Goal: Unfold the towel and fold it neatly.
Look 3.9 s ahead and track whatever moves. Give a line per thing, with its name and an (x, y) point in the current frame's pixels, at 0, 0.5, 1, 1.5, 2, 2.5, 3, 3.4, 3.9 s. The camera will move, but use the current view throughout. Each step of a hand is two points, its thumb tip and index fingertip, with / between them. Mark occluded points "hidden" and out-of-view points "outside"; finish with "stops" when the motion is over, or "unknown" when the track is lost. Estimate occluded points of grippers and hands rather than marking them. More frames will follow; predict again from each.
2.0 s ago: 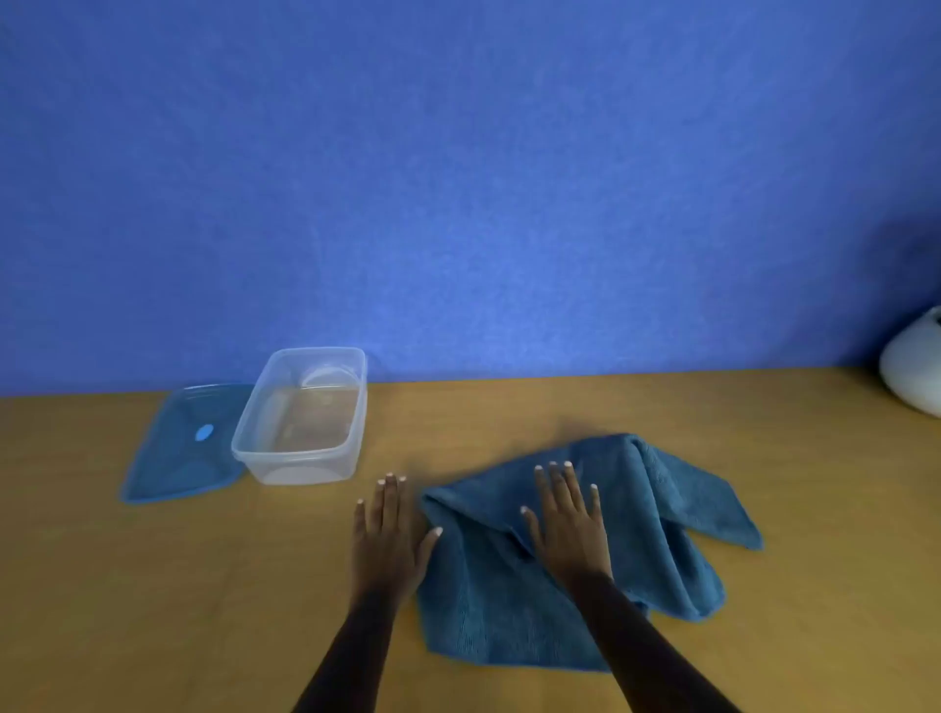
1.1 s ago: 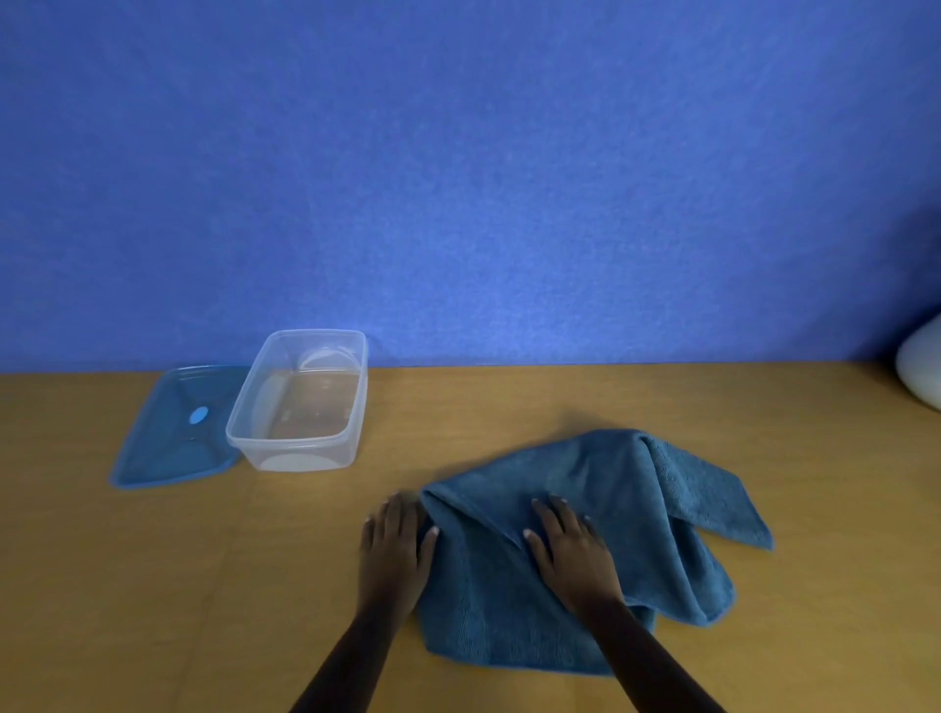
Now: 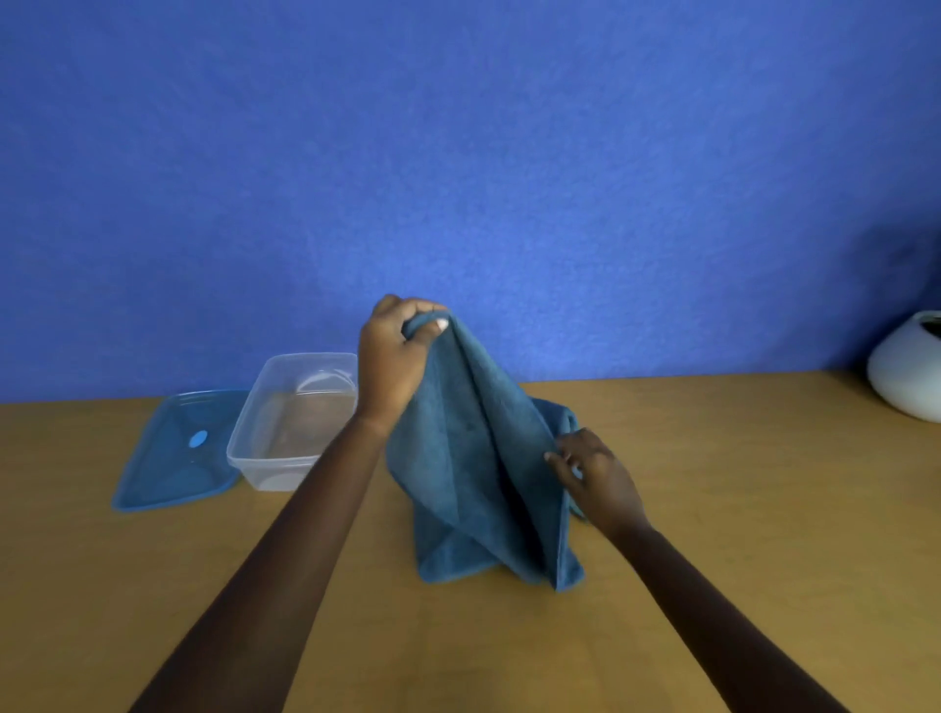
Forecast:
blue towel: (482, 459) (481, 372) (467, 336) (513, 325) (531, 368) (511, 357) (531, 399) (501, 402) (507, 425)
left hand: (434, 318)/(438, 309) (377, 241)/(368, 232) (324, 191)/(302, 195) (330, 201)/(309, 208) (267, 189)/(239, 193) (230, 179)/(214, 185) (281, 206)/(265, 217) (409, 228)/(429, 223) (523, 223)/(533, 193)
right hand: (549, 454)/(554, 459) (635, 288)/(636, 289) (680, 257)/(680, 257) (737, 186)/(746, 188) (736, 257)/(743, 243) (806, 235)/(816, 235) (752, 217)/(759, 227) (676, 229)/(623, 234) (570, 202)/(540, 231)

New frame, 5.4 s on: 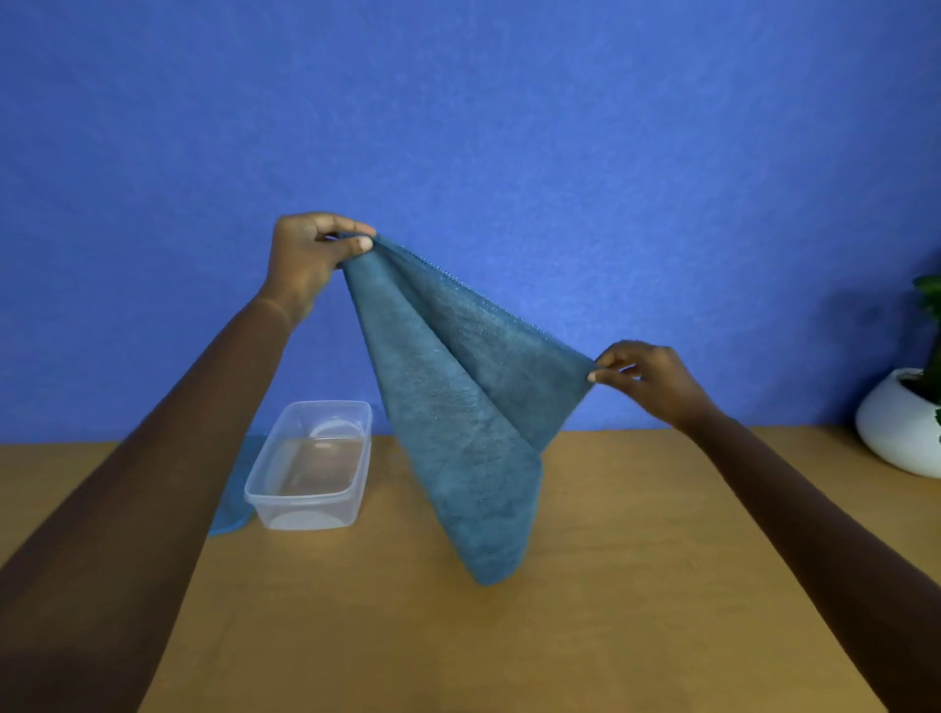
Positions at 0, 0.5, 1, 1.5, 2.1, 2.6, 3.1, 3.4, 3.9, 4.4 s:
blue towel: (470, 400) (499, 403) (502, 430) (512, 454) (485, 453) (443, 418) (443, 443) (481, 450) (513, 432) (517, 421)
left hand: (367, 244)/(375, 229) (353, 306)/(356, 296) (347, 325)/(345, 322) (510, 363)/(515, 332) (476, 304)/(463, 322) (423, 258)/(413, 278) (484, 296)/(487, 289) (501, 291)/(490, 281) (453, 330)/(441, 347) (384, 318)/(383, 322)
right hand: (594, 375)/(598, 378) (617, 301)/(618, 298) (594, 298)/(586, 272) (523, 329)/(516, 315) (514, 452)/(528, 441) (532, 500)/(522, 493) (499, 362)/(513, 330) (497, 281)/(501, 286) (552, 243)/(560, 269) (612, 251)/(603, 256)

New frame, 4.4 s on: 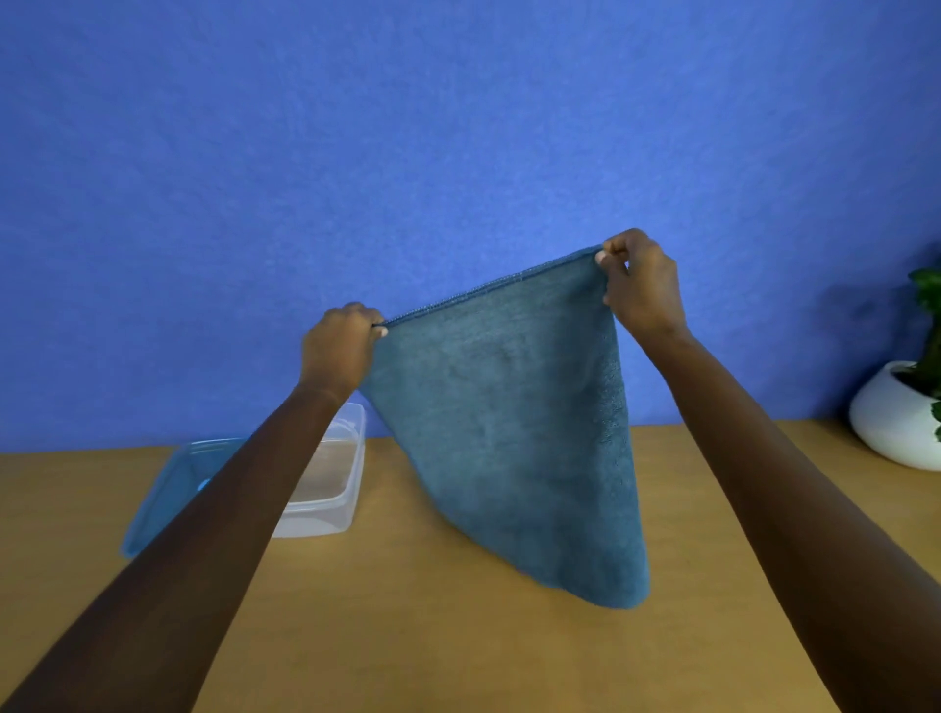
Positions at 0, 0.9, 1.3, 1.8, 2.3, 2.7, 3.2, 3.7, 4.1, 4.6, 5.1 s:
blue towel: (515, 423) (476, 430) (477, 560) (483, 580) (485, 566) (477, 564) (480, 566) (479, 552) (481, 546) (492, 527) (476, 512)
left hand: (376, 320)/(374, 323) (387, 406)/(384, 408) (392, 587)/(395, 585) (416, 567)/(411, 563) (443, 565)/(425, 519) (569, 609)/(571, 599) (572, 649)/(571, 615) (522, 595)/(515, 585) (523, 583)/(522, 562) (410, 543)/(408, 536) (399, 456)/(392, 461)
right hand: (610, 248)/(601, 253) (600, 350)/(605, 357) (599, 551)/(590, 556) (583, 561)/(595, 565) (572, 510)/(574, 509) (552, 488)/(546, 489) (559, 487)/(560, 492) (530, 568)/(529, 560) (554, 571)/(553, 566) (569, 478)/(566, 480) (561, 476)/(556, 481)

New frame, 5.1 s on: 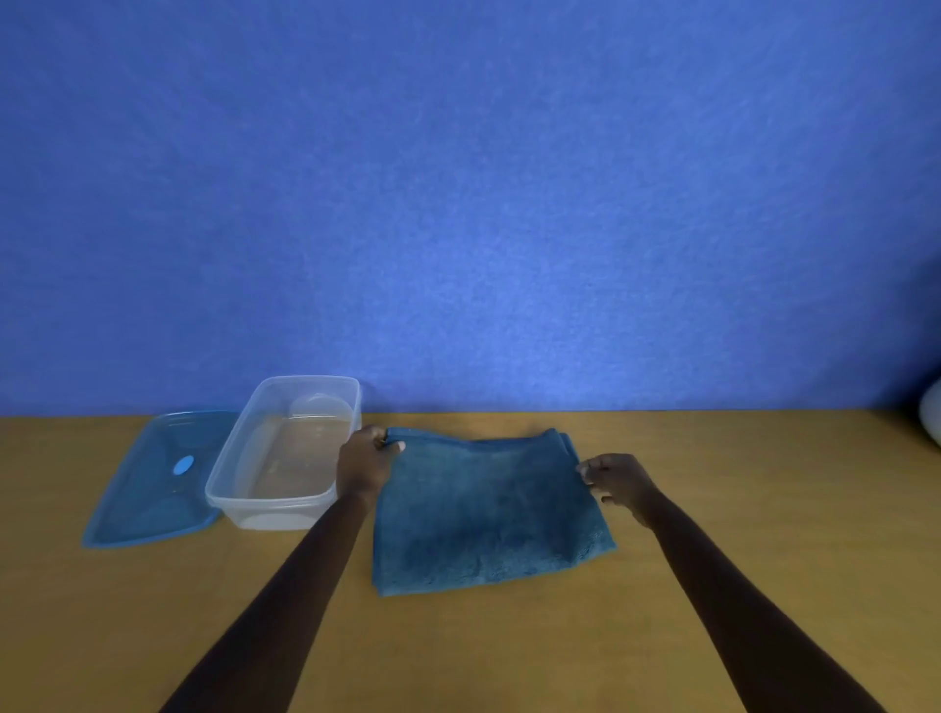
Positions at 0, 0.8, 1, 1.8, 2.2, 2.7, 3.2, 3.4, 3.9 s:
blue towel: (485, 510) (490, 494) (490, 502) (498, 479) (496, 473) (489, 414) (500, 526) (500, 535) (500, 564)
left hand: (398, 444)/(389, 449) (395, 416)/(384, 415) (404, 474)/(381, 471) (389, 464)/(391, 469) (382, 413)/(378, 381) (374, 376)/(370, 359) (398, 579)/(399, 578) (401, 574)/(387, 586) (390, 526)/(385, 528)
right hand: (585, 472)/(578, 477) (584, 462)/(581, 464) (579, 472)/(585, 474) (616, 459)/(608, 458) (624, 426)/(636, 440) (621, 379)/(619, 387) (624, 568)/(628, 562) (620, 587)/(633, 584) (596, 524)/(608, 539)

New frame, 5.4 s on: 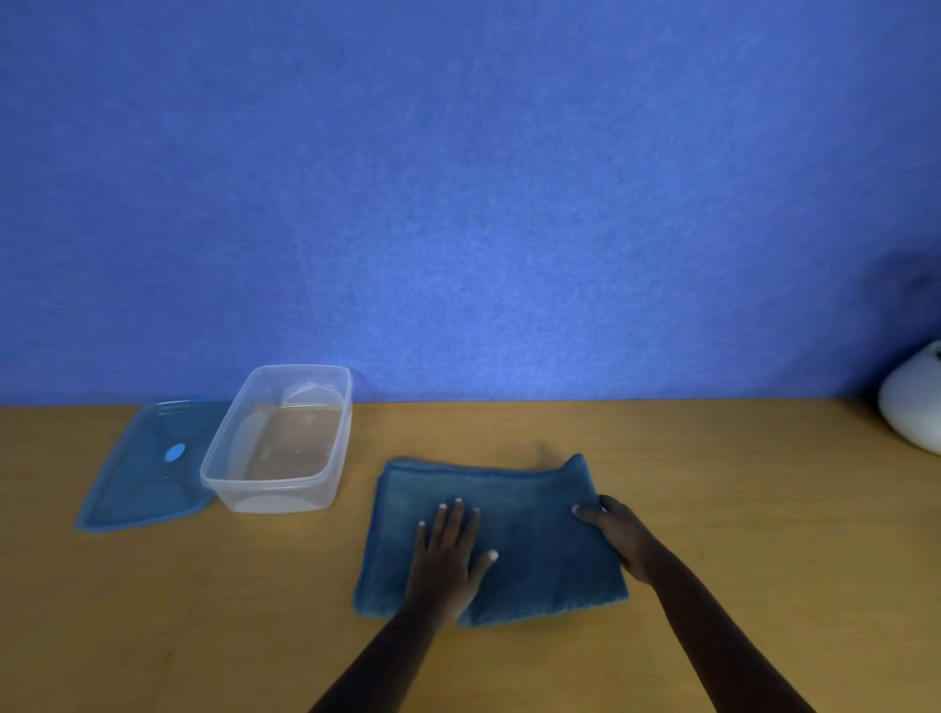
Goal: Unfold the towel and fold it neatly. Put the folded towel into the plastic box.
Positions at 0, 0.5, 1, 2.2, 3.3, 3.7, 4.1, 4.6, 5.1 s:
blue towel: (493, 538) (488, 531) (458, 534) (457, 533) (506, 508) (586, 484) stops
left hand: (487, 549)/(469, 502) (404, 532)/(410, 517) (387, 484)/(405, 504) (411, 507)/(402, 536) (455, 500)/(446, 489) (444, 511)/(432, 479) (414, 460)/(418, 441) (248, 437)/(216, 408) (212, 461)/(223, 449)
right hand: (572, 510)/(574, 506) (525, 459)/(533, 442) (410, 506)/(431, 488) (390, 655)/(410, 593) (554, 505)/(561, 475) (632, 489)/(636, 469) (585, 467)/(604, 445) (372, 434)/(391, 415) (337, 460)/(338, 467)

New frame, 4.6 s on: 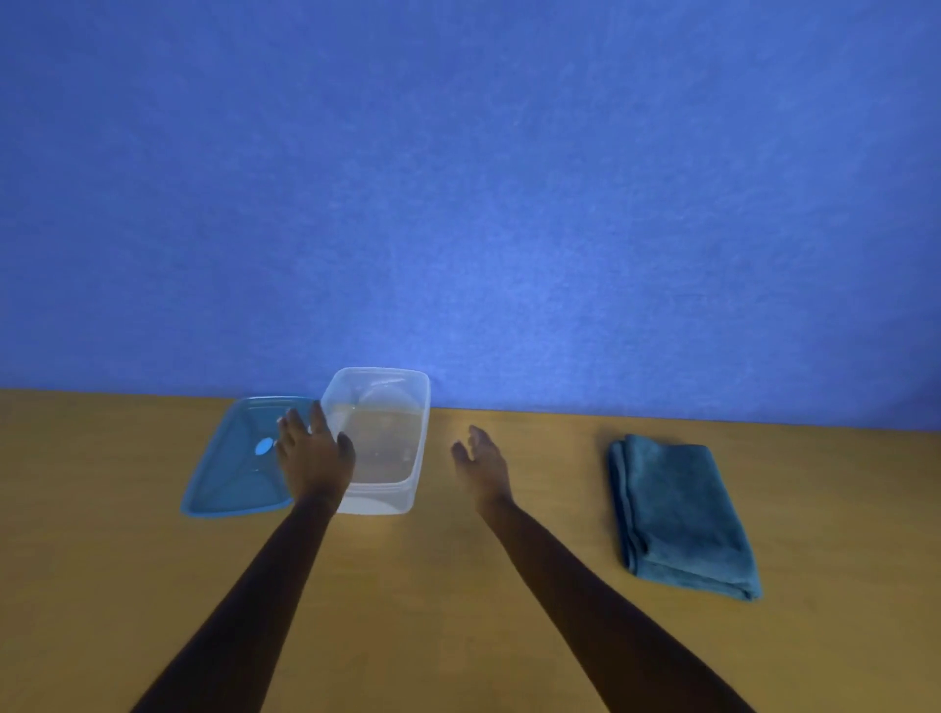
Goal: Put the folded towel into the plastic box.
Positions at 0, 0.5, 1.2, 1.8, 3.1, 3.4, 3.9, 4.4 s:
blue towel: (681, 515) (681, 515) (681, 515) (681, 515) (678, 512) (697, 512) (648, 422) (531, 461)
clear plastic box: (373, 441) (371, 441) (511, 462) (526, 495) (536, 503) stops
left hand: (336, 440)/(308, 409) (303, 460)/(311, 449) (445, 486)/(453, 460) (460, 515)/(464, 492) (660, 532)/(626, 535) (665, 519)/(648, 519) (608, 430)/(607, 419) (492, 477)/(489, 477)
right hand: (455, 444)/(472, 425) (420, 468)/(419, 474) (569, 493)/(557, 488) (581, 535)/(572, 522) (722, 541)/(731, 560) (730, 511)/(717, 520) (676, 441)/(668, 423) (558, 495)/(550, 465)

